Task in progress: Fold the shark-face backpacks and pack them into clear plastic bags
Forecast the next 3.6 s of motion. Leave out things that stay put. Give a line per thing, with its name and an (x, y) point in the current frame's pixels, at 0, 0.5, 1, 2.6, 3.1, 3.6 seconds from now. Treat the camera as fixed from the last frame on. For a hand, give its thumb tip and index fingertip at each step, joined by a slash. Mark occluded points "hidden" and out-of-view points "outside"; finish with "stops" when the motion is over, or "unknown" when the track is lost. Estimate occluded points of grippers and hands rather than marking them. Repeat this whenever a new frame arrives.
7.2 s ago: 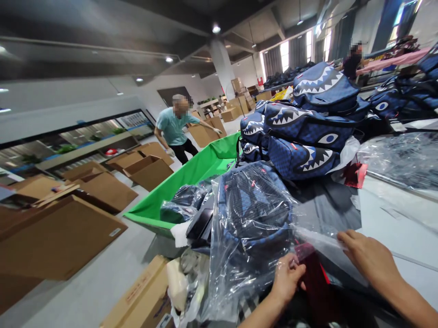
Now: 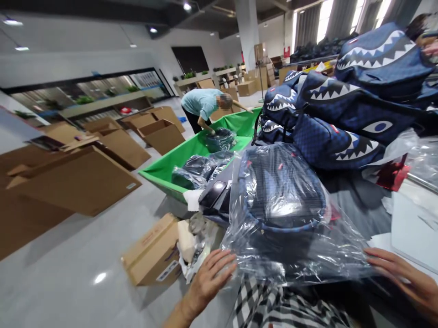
blue shark-face backpack: (282, 190) (282, 190) (282, 193) (272, 186) stops
clear plastic bag: (286, 214) (281, 203) (281, 209) (277, 200) (278, 201) (279, 203)
left hand: (226, 273)/(233, 266) (219, 228)/(223, 232) (287, 250)/(276, 229) (278, 223)/(265, 231) unknown

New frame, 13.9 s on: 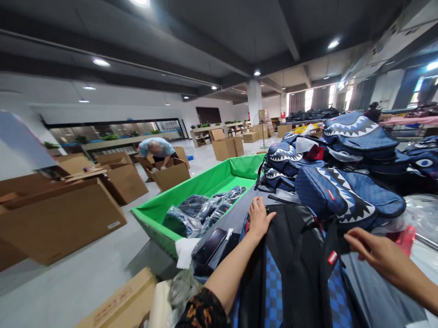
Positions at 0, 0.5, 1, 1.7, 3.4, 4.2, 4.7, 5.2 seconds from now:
blue shark-face backpack: (294, 269) (289, 254) (293, 261) (289, 259) (292, 272) (291, 264) (287, 257) (283, 252)
left hand: (274, 213)/(267, 199) (320, 229)/(323, 226) (321, 229)/(322, 220) unknown
right hand: (340, 240)/(344, 245) (321, 214)/(324, 217) (328, 205)/(335, 209) (284, 220)/(286, 205) unknown

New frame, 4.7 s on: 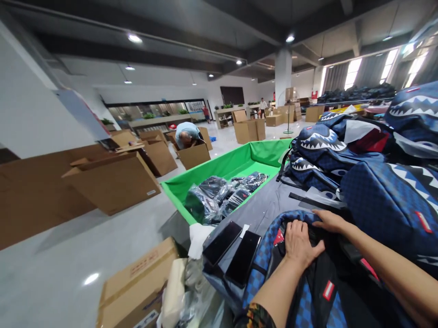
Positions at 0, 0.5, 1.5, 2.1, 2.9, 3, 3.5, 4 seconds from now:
blue shark-face backpack: (318, 278) (313, 269) (313, 271) (316, 275) (326, 277) (324, 279) (324, 279) (324, 296)
left hand: (323, 240)/(308, 225) (320, 235)/(304, 224) (293, 212)/(292, 210) (294, 207)/(291, 202) (328, 282)/(322, 259) (324, 275)/(319, 258) (359, 302)/(336, 249) outside/(355, 299)
right hand: (319, 221)/(314, 210) (318, 221)/(315, 216) (322, 218)/(321, 217) (322, 211)/(318, 203) (343, 259)/(327, 242) (333, 290)/(319, 276) (326, 246)/(324, 248) (333, 268)/(323, 248)

